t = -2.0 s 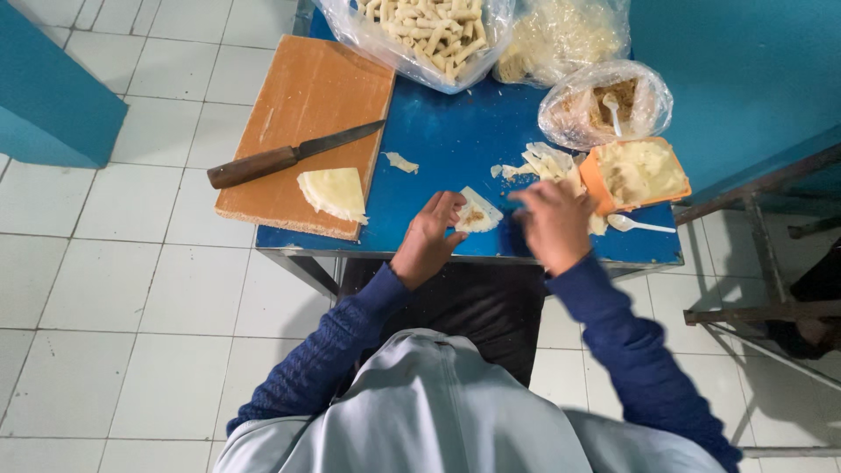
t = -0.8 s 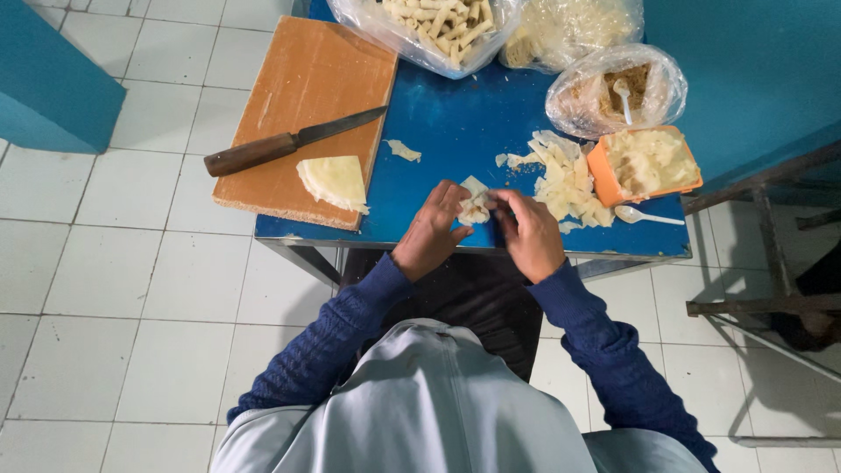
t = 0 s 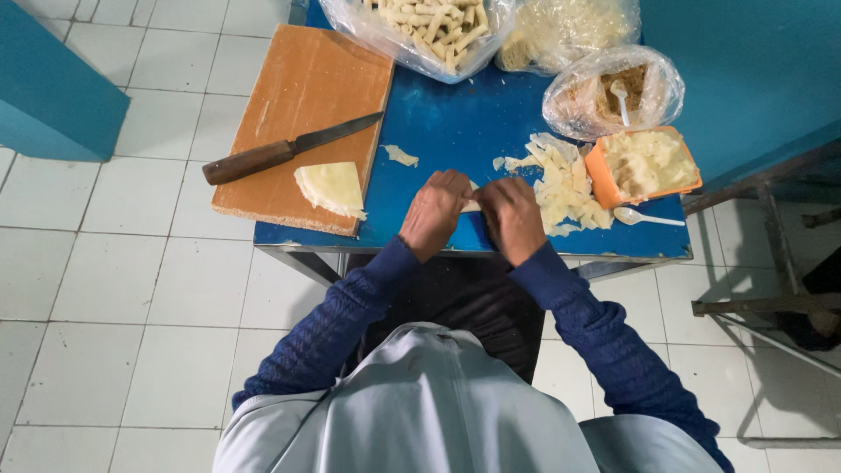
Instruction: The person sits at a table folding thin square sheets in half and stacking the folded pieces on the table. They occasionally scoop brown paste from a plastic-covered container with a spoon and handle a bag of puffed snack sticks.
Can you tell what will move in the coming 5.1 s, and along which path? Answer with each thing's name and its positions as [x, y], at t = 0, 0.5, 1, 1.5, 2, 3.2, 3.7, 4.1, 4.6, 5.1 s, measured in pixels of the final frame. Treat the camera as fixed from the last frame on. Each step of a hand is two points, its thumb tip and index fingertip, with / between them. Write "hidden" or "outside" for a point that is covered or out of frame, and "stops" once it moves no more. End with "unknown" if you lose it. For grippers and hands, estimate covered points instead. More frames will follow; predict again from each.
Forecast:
small filled pastry wrapper: [472, 201] [472, 199] [471, 196] [467, 190] [470, 175] hidden hidden hidden hidden hidden
stack of pale pastry sheets: [331, 187] [331, 187] [331, 187] [331, 187] [331, 187] [409, 200] [525, 160] [456, 200] [434, 207] [436, 210]
left hand: [466, 199]/[464, 196] [469, 207]/[465, 202] [463, 195]/[462, 194] [458, 192]/[457, 174] [327, 189]/[296, 163] [416, 207]/[411, 196] [422, 226]/[401, 185] [447, 199]/[458, 185] [450, 206]/[435, 195] [442, 207]/[437, 202]
right hand: [482, 201]/[477, 195] [479, 211]/[481, 205] [479, 205]/[483, 197] [489, 206]/[478, 179] [487, 188]/[467, 147] [422, 216]/[426, 204] [527, 159]/[536, 139] [470, 195]/[477, 171] [461, 201]/[459, 199] [467, 205]/[462, 207]

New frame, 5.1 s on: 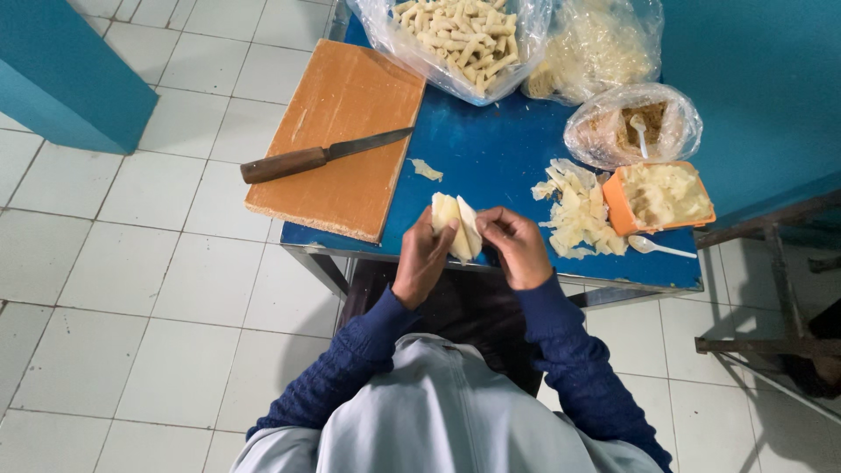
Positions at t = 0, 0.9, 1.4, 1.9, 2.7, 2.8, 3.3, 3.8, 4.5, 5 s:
thin pastry sheet: [469, 225] [489, 178] stops
thin pastry sheet: hidden hidden hidden [511, 189] [490, 188] stops
thin pastry sheet: hidden hidden hidden hidden hidden hidden [473, 230] [468, 225] [474, 227] [508, 217]
left hand: [460, 222]/[454, 217] [422, 218]/[437, 208] [434, 214]/[451, 210] [442, 222]/[441, 212] [450, 219]/[446, 211] [454, 219]/[450, 212] [464, 226]/[458, 220] [468, 228]/[458, 225] [463, 230]/[461, 226] [428, 221]/[437, 208]
right hand: [482, 222]/[478, 224] [489, 190]/[486, 182] [469, 224]/[470, 220] [527, 181]/[530, 177] [481, 208]/[482, 195] [469, 228]/[475, 213] [485, 229]/[478, 229] [479, 232]/[475, 234] [485, 232]/[485, 236] [543, 212]/[542, 209]

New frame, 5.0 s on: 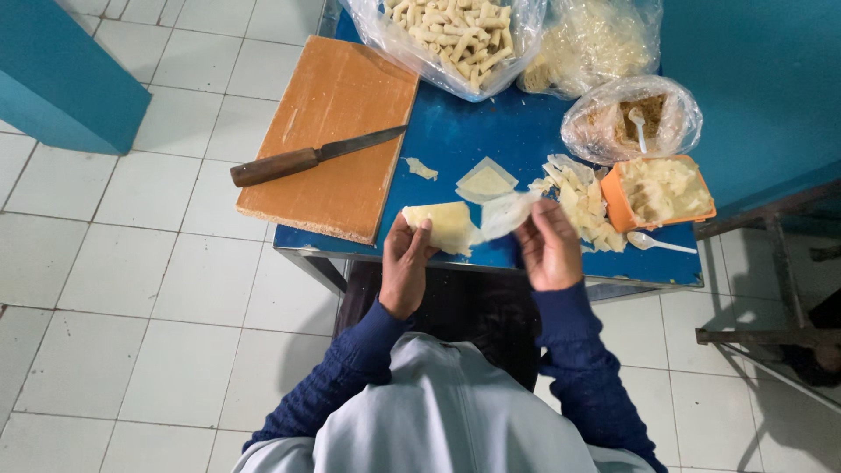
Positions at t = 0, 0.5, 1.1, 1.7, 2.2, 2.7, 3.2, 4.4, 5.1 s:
stack of pale pastry sheets: [440, 225] [430, 228] [443, 222] [431, 232] [427, 229] [446, 231] [449, 229] [455, 234] [446, 229]
thin pastry sheet: [506, 214] [486, 193] [481, 196] [481, 196] hidden hidden hidden hidden hidden
thin pastry sheet: hidden hidden hidden [511, 212] [485, 199] stops
torn thin pastry sheet: hidden hidden hidden hidden hidden hidden hidden [487, 223] [581, 216]
left hand: [424, 220]/[433, 207] [415, 224]/[421, 210] [428, 224]/[441, 219] [410, 224]/[422, 226] [405, 224]/[421, 226] [432, 229]/[437, 230] [440, 230]/[447, 229] [436, 229]/[447, 233] [425, 227]/[434, 227]
right hand: [541, 208]/[540, 205] [479, 208]/[478, 200] [443, 241]/[457, 222] [532, 205]/[528, 202] [485, 215]/[483, 210] [474, 238]/[477, 221] [471, 228]/[464, 225] [501, 223]/[491, 223] [601, 222]/[598, 212]

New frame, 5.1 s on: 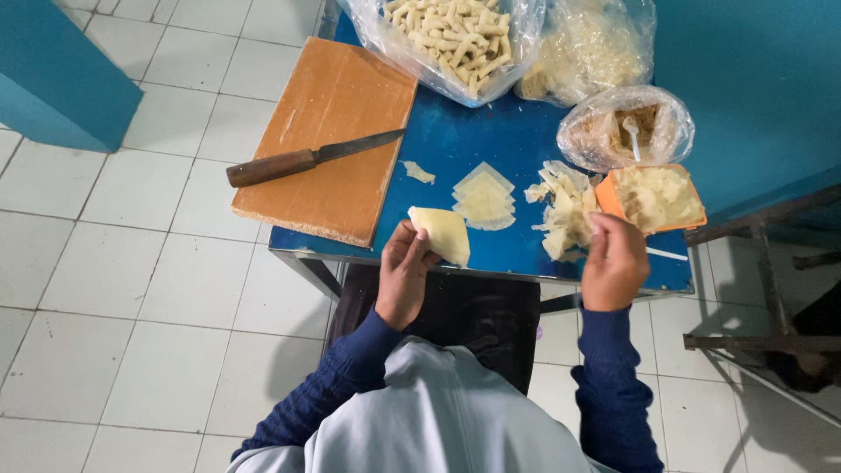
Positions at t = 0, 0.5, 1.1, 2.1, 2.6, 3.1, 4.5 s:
thin pastry sheet: hidden hidden [503, 226] [480, 218] [480, 216] [480, 216] hidden
thin pastry sheet: hidden hidden hidden hidden [457, 232] [513, 215] [485, 226]
left hand: [421, 231]/[430, 231] [455, 238]/[452, 240] [413, 234]/[419, 234] [414, 231]/[424, 233] [449, 244]/[442, 239] [428, 239]/[427, 235] [435, 237]/[443, 237]
right hand: [595, 228]/[592, 218] [470, 247]/[480, 234] [522, 215]/[515, 211] [488, 236]/[478, 221] [471, 242]/[468, 240] [530, 208]/[527, 205] [594, 215]/[599, 198]

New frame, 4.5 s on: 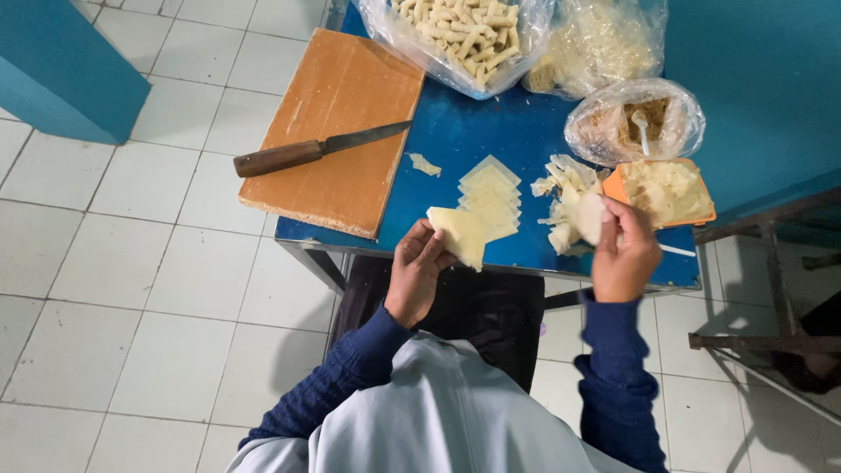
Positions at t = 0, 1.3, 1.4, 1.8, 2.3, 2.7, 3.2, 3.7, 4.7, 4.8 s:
stack of pale pastry sheets: [459, 234] [468, 245] [469, 245] [467, 244] [466, 245] [421, 223] [357, 199] stops
thin pastry sheet: hidden hidden hidden [487, 234] [484, 245] [544, 215] [484, 232] stops
left hand: [439, 230]/[448, 230] [467, 246]/[464, 239] [466, 246]/[464, 242] [451, 236]/[456, 238] [456, 238]/[455, 237] [408, 217]/[401, 215] [348, 191]/[324, 154] [478, 270]/[483, 235] [478, 269]/[482, 236] [475, 266]/[479, 229]
right hand: [600, 209]/[606, 193] [479, 248]/[479, 244] [482, 246]/[478, 245] [500, 240]/[497, 243] [503, 239]/[492, 235] [556, 223]/[554, 216] [487, 248]/[485, 241] [545, 239]/[536, 228] [606, 234]/[614, 213] [571, 238]/[553, 210]

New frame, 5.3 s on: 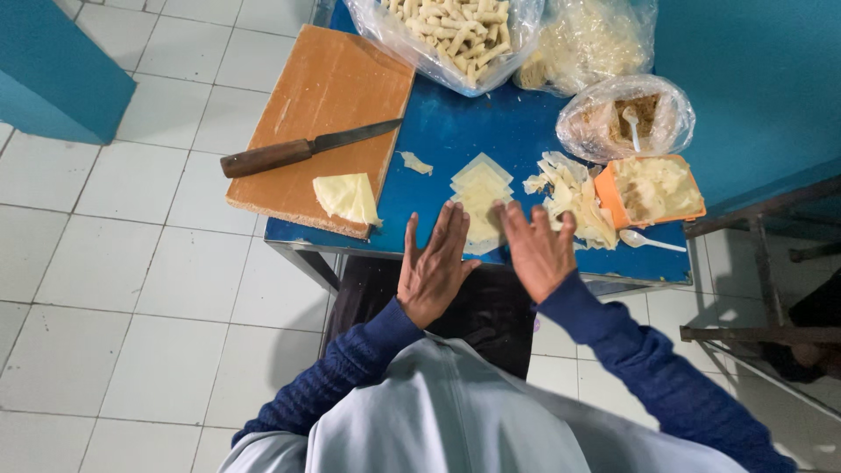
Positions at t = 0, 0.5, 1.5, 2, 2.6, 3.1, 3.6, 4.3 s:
left hand: [476, 264]/[465, 215] [482, 248]/[466, 197] [480, 248]/[463, 198] [479, 245]/[461, 198] [480, 245]/[462, 197] [483, 243]/[464, 197] [482, 232]/[464, 208] [483, 234]/[466, 206]
right hand: [523, 231]/[494, 200] [523, 232]/[480, 203] [640, 208]/[616, 186] [628, 191]/[614, 183] [538, 216]/[498, 190] [527, 211]/[484, 190] [529, 166]/[476, 150] [515, 181]/[470, 161]

